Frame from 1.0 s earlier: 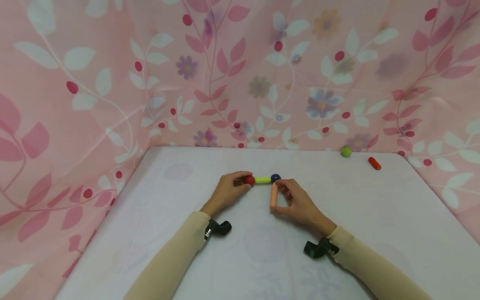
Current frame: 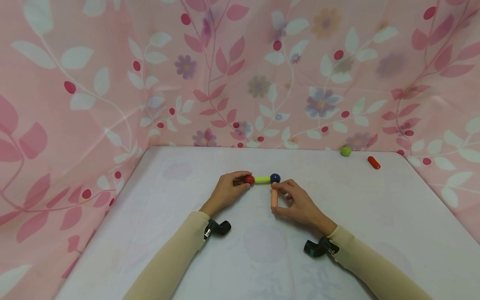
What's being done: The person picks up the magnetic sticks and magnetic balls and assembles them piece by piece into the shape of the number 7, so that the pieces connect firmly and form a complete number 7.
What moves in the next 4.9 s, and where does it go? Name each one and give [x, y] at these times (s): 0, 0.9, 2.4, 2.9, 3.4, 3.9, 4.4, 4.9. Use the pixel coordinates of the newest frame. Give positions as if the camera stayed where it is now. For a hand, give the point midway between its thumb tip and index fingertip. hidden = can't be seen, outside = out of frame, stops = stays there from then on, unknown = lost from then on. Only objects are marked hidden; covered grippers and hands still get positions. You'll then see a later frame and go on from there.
left hand: [249, 181] [262, 185] [273, 192] stops
right hand: [271, 199] [272, 197] [272, 197] [283, 187] [304, 178] [321, 171] [340, 163] [359, 159]

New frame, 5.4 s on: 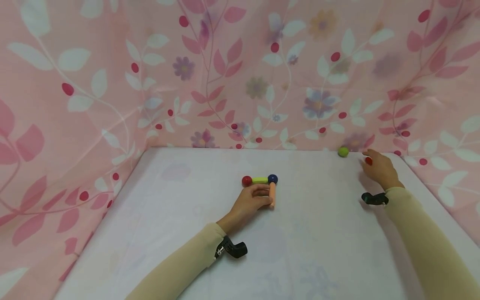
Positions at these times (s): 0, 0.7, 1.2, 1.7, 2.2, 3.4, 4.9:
red magnetic stick: [369, 162] [371, 165] [369, 166] [368, 167] [366, 167] [349, 164] [326, 166]
right hand: [364, 158] [369, 165] [370, 166] [369, 167] [366, 168] [349, 163] [325, 165]

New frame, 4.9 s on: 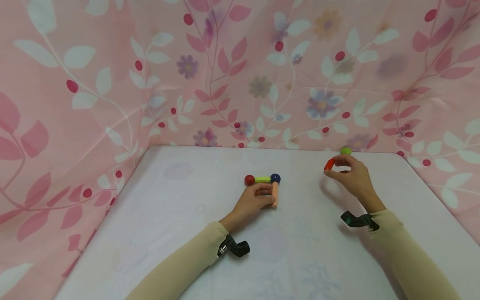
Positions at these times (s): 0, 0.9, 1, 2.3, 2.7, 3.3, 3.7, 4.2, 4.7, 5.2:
red magnetic stick: [329, 166] [320, 169] [318, 171] [298, 187] [295, 191] [290, 197] [285, 203] [284, 206] [281, 209] [279, 213]
right hand: [329, 165] [319, 170] [317, 171] [296, 188] [293, 192] [288, 199] [284, 205] [282, 208] [280, 212] [276, 215]

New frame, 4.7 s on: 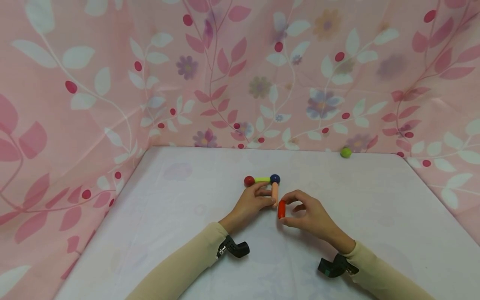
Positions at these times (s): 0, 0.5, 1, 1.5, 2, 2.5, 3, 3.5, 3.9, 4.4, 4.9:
right hand: [280, 212] [276, 216] [274, 218] [274, 218] [274, 218] [274, 217] [273, 218] [273, 217] [273, 217] [276, 214] [293, 195]

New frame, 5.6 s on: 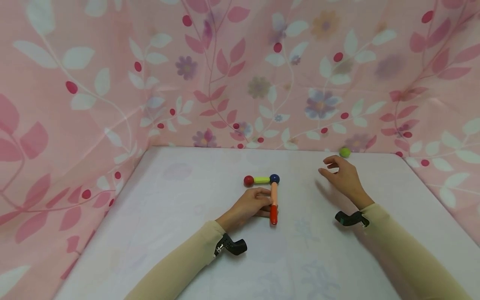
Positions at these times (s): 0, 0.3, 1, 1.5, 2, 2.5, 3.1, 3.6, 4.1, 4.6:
green magnetic ball: [344, 152] [344, 152] [344, 153] [344, 152] [344, 153] [345, 156] [345, 155] [344, 156] [342, 156] [332, 161]
right hand: [321, 166] [328, 160] [344, 152] [344, 148] [344, 152] [345, 155] [345, 154] [344, 154] [341, 154] [333, 160]

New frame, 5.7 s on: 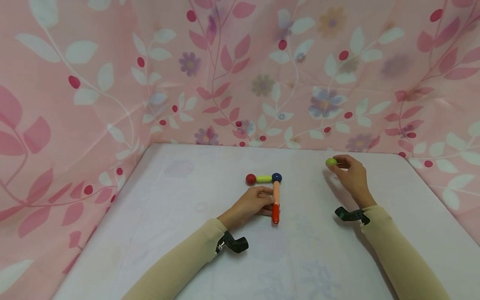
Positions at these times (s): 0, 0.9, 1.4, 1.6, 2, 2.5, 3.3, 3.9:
green magnetic ball: [331, 163] [326, 165] [322, 165] [321, 165] [321, 165] [319, 168] [312, 176] [307, 179]
right hand: [331, 161] [325, 163] [321, 164] [321, 164] [320, 165] [317, 167] [311, 176] [307, 180]

